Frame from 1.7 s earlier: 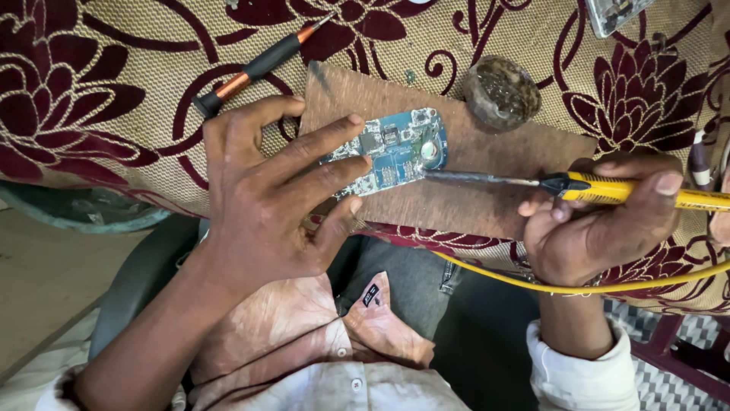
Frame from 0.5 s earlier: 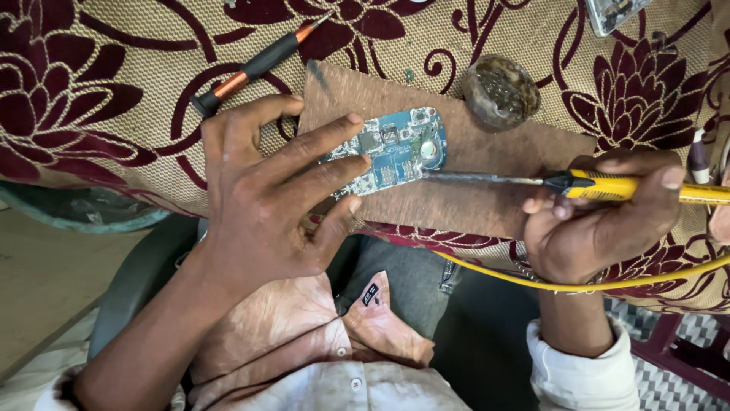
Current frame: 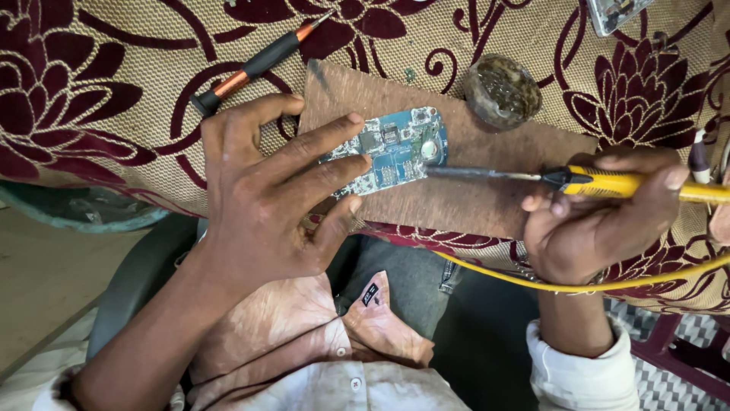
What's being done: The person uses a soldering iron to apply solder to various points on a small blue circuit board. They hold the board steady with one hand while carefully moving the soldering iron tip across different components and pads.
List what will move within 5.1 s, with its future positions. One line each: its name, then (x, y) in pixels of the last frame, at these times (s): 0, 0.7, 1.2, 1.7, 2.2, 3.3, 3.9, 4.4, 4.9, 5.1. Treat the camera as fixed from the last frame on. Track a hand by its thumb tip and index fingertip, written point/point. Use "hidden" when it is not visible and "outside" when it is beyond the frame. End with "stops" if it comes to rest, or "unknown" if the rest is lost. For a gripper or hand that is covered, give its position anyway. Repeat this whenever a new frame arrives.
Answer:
right hand: (684, 194)/(600, 181) (676, 188)/(593, 178) (686, 182)/(597, 181) (682, 185)/(594, 183) (686, 182)/(602, 181) (680, 181)/(598, 183) (675, 182)/(593, 177) (669, 167)/(590, 171) (676, 178)/(595, 181) (674, 173)/(590, 177)

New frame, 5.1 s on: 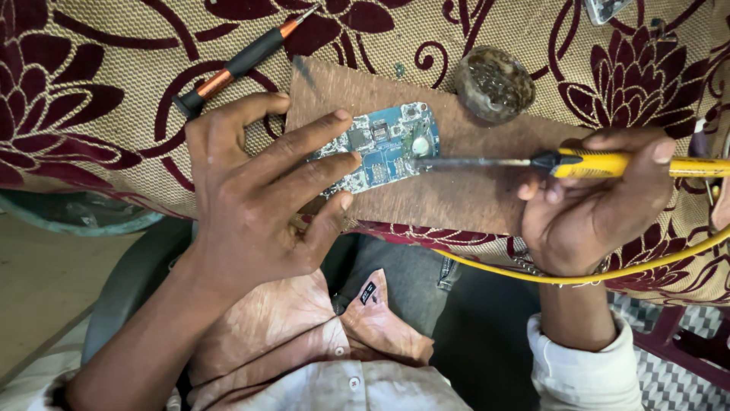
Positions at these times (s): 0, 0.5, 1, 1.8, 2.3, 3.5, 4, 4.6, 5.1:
right hand: (673, 164)/(589, 170) (666, 158)/(583, 171) (677, 162)/(592, 173) (685, 162)/(601, 168) (671, 161)/(598, 168) (672, 165)/(596, 172) (655, 160)/(586, 171) (669, 163)/(603, 172) (665, 161)/(596, 174)

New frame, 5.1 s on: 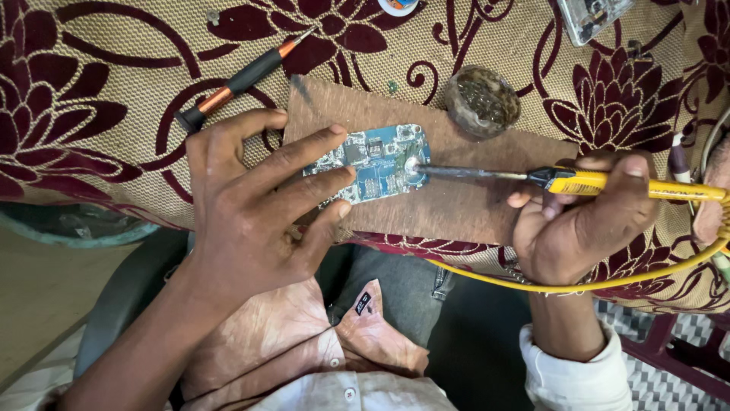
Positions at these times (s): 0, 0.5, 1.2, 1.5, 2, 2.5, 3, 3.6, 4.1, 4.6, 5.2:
right hand: (647, 174)/(582, 186) (638, 168)/(573, 182) (654, 170)/(590, 178) (646, 169)/(578, 173) (631, 170)/(566, 185) (652, 176)/(586, 179) (632, 173)/(569, 176) (647, 177)/(586, 184) (653, 177)/(582, 182) (655, 180)/(585, 186) (662, 180)/(586, 184)

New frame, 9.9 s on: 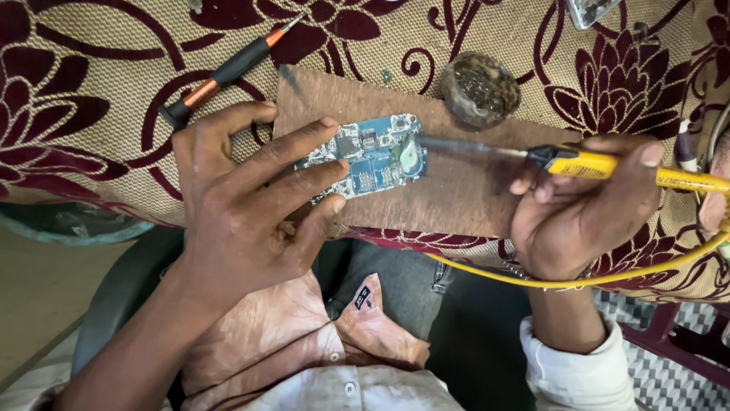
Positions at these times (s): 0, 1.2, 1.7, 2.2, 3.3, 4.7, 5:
yellow soldering iron: (561, 161) (554, 174) (553, 173) (556, 169) (562, 162) (555, 175) (567, 164)

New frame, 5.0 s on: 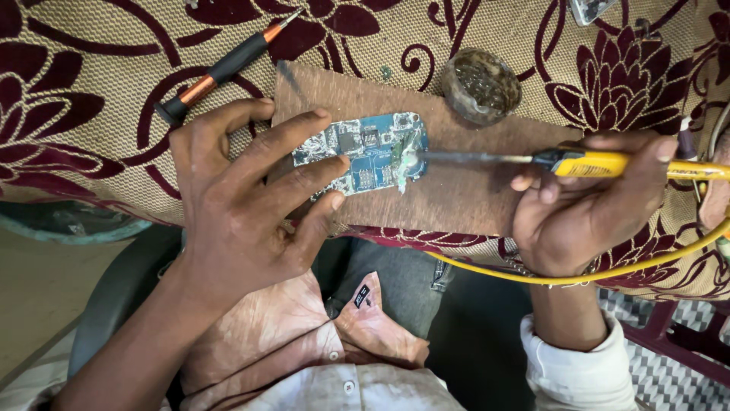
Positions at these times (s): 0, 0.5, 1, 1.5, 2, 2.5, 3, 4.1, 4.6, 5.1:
left hand: (332, 199)/(333, 172) (341, 193)/(340, 164) (334, 194)/(335, 162) (339, 194)/(334, 160) (335, 196)/(333, 164) (338, 193)/(335, 162) (335, 195)/(332, 162) (337, 188)/(327, 137) (333, 190)/(303, 123) (334, 186)/(312, 128)

